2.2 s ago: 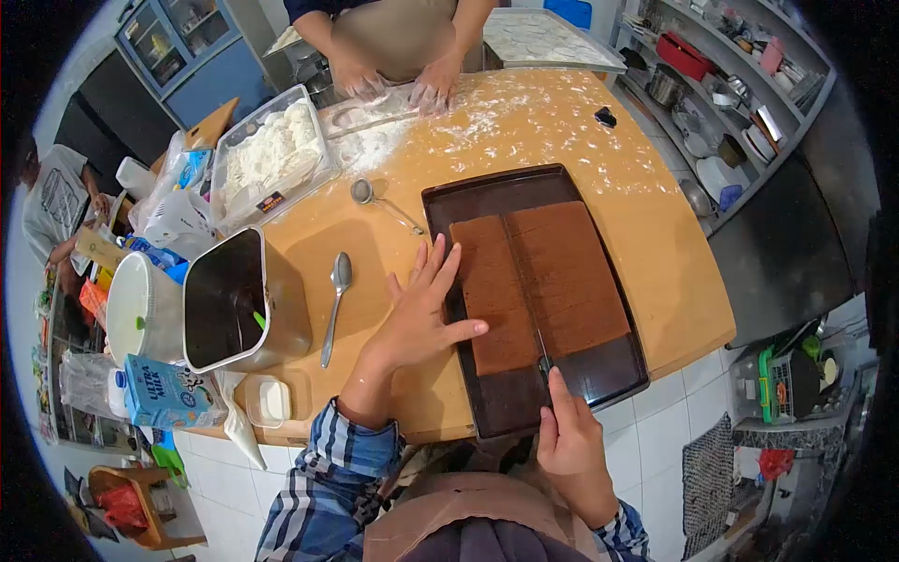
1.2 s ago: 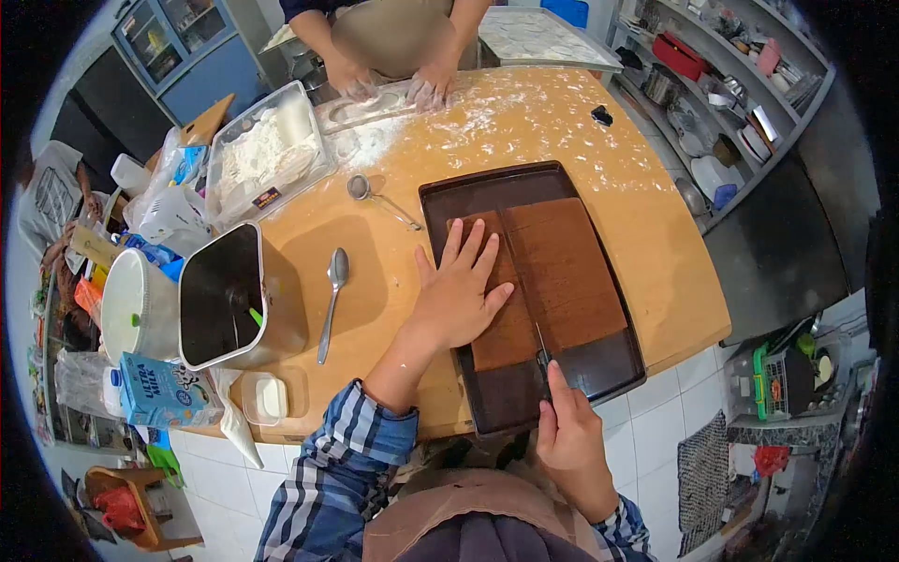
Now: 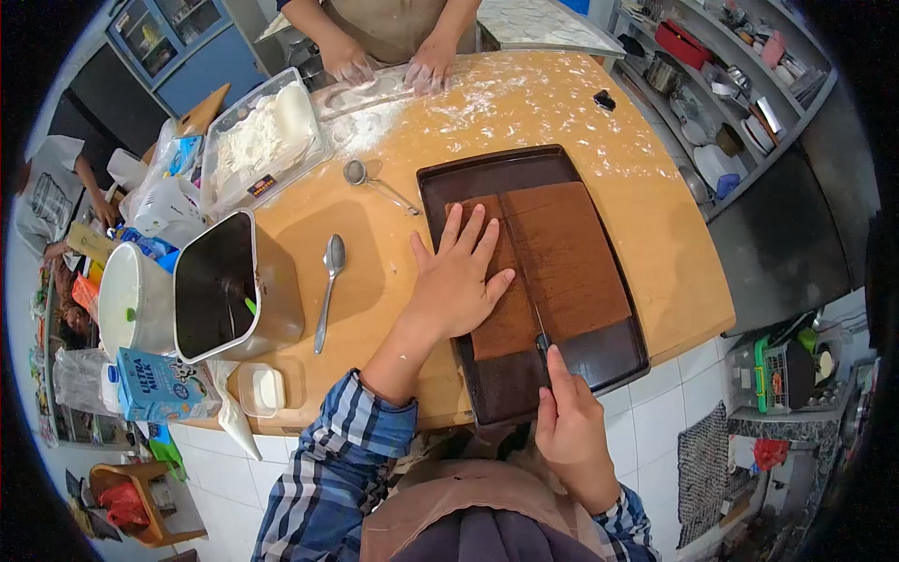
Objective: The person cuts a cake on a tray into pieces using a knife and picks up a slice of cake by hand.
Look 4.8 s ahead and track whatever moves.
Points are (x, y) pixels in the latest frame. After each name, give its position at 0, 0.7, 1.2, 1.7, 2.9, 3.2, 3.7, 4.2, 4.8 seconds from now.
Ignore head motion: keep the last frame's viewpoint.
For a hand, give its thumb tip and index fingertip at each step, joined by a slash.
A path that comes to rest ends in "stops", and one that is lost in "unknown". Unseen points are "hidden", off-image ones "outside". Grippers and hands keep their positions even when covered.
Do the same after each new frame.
long serrated knife with black handle: (530, 291) (530, 292) (530, 290) (530, 289) (528, 296) (530, 301) (531, 313) stops
right hand: (543, 396)/(554, 348) (542, 398)/(554, 347) (546, 396)/(553, 350) (547, 394)/(556, 343) (549, 402)/(555, 352) (550, 409)/(557, 358) (549, 420)/(557, 369) stops

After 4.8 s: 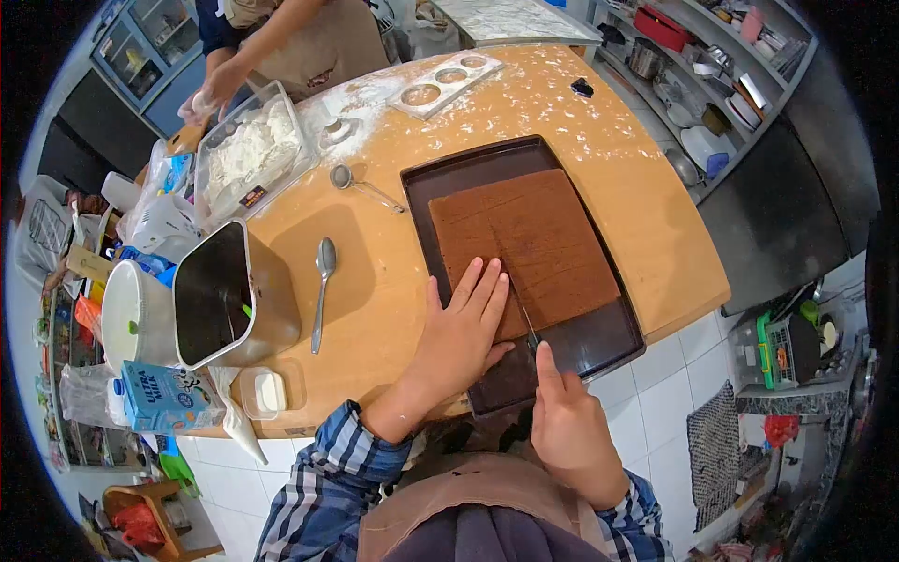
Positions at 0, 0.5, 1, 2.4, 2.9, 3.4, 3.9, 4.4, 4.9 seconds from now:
long serrated knife with black handle: (515, 296) (515, 293) (513, 286) (517, 306) (523, 324) (530, 352) (541, 380) (562, 414) (621, 286)
right hand: (541, 400)/(546, 349) (542, 392)/(547, 333) (539, 383)/(543, 328) (539, 401)/(543, 349) (546, 427)/(550, 376) (553, 449)/(558, 400) (570, 489)/(576, 445) (602, 520)/(608, 484) (632, 411)/(649, 367)

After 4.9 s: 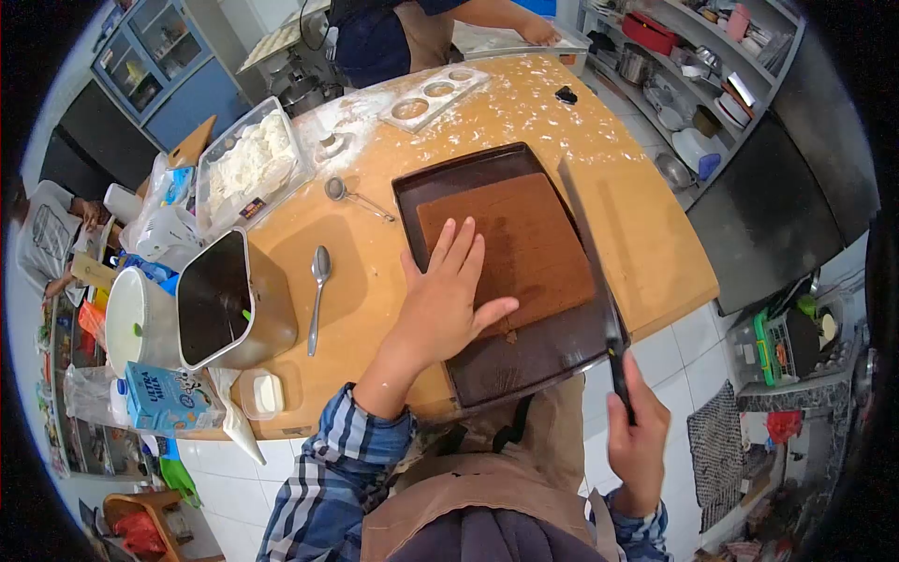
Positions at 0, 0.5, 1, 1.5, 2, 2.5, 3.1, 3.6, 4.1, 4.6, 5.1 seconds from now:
long serrated knife with black handle: (597, 281) (547, 264) stops
left hand: (507, 310)/(474, 239) (497, 289)/(471, 240) stops
right hand: (615, 403)/(628, 359) (572, 359)/(578, 311) stops

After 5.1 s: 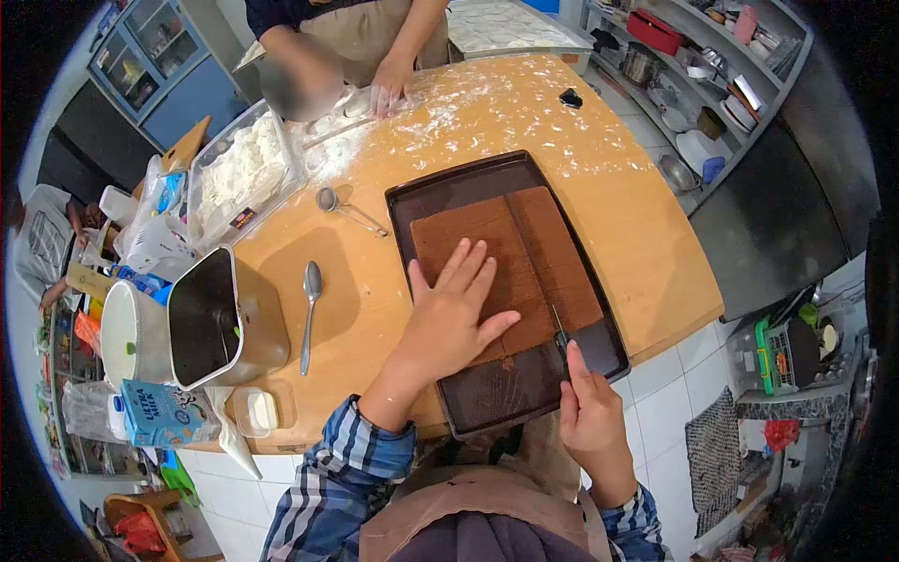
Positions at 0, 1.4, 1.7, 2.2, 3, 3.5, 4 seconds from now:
left hand: (511, 319)/(488, 261) (526, 288)/(502, 235) unknown

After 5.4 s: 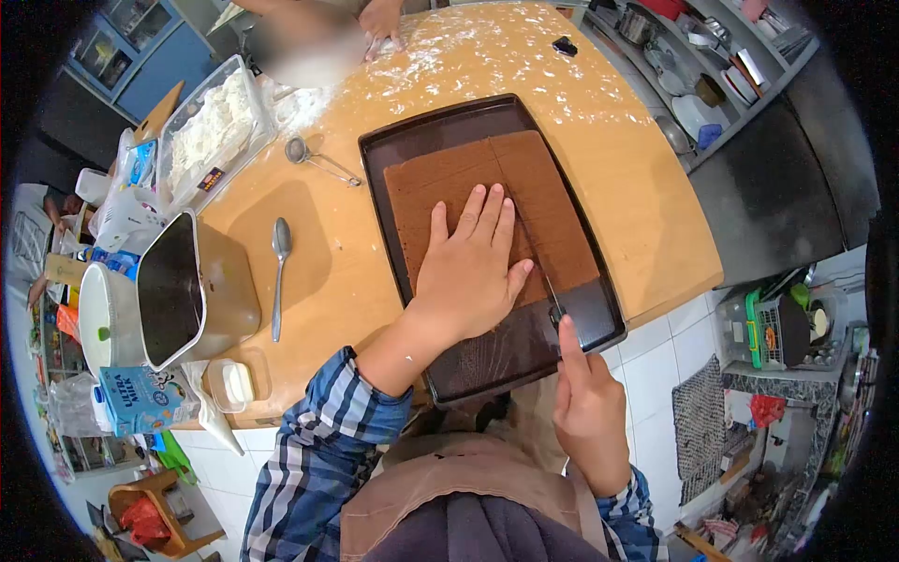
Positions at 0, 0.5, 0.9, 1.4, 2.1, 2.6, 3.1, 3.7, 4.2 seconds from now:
long serrated knife with black handle: (539, 264) (540, 268) (543, 270) (545, 275) (546, 284) (553, 328) (561, 362) (586, 401) (755, 289)
right hand: (569, 377)/(569, 320) (571, 379)/(570, 323) (571, 384)/(569, 324) (567, 377)/(569, 319) (572, 398)/(574, 340) (574, 427)/(577, 378) (581, 468)/(587, 424) (621, 509)/(623, 475) (658, 442)/(673, 416)

